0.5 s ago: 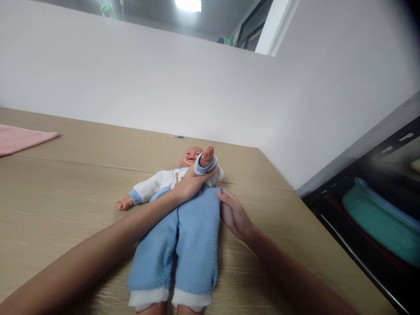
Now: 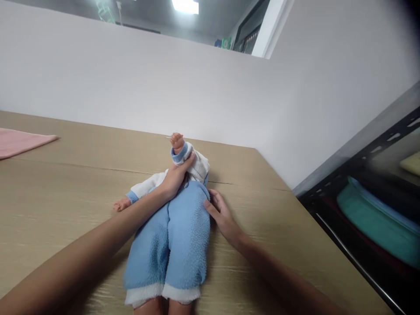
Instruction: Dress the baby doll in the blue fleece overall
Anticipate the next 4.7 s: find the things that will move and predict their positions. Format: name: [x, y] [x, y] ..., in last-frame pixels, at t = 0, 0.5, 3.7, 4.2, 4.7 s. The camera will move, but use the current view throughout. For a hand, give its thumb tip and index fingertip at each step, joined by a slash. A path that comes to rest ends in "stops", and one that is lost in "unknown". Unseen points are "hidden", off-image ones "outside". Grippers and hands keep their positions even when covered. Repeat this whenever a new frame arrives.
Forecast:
baby doll in blue fleece overall: [178, 206] [159, 195] [124, 195] hidden hidden
right hand: [205, 198]/[204, 191] [172, 199]/[175, 185] [162, 189]/[165, 187] [172, 203]/[173, 195] [213, 218]/[213, 212]

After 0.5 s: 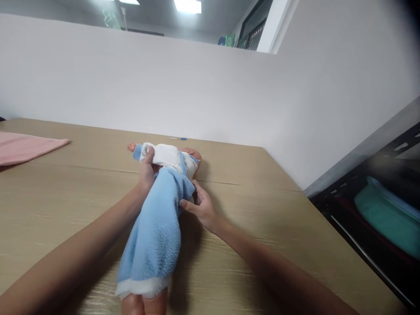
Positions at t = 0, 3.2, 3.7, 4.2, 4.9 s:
baby doll in blue fleece overall: [165, 198] [132, 197] hidden hidden [191, 220]
right hand: [178, 202]/[181, 187] [168, 191]/[172, 189] [178, 205]/[179, 196] [220, 220]/[220, 214] [263, 192]/[230, 193]

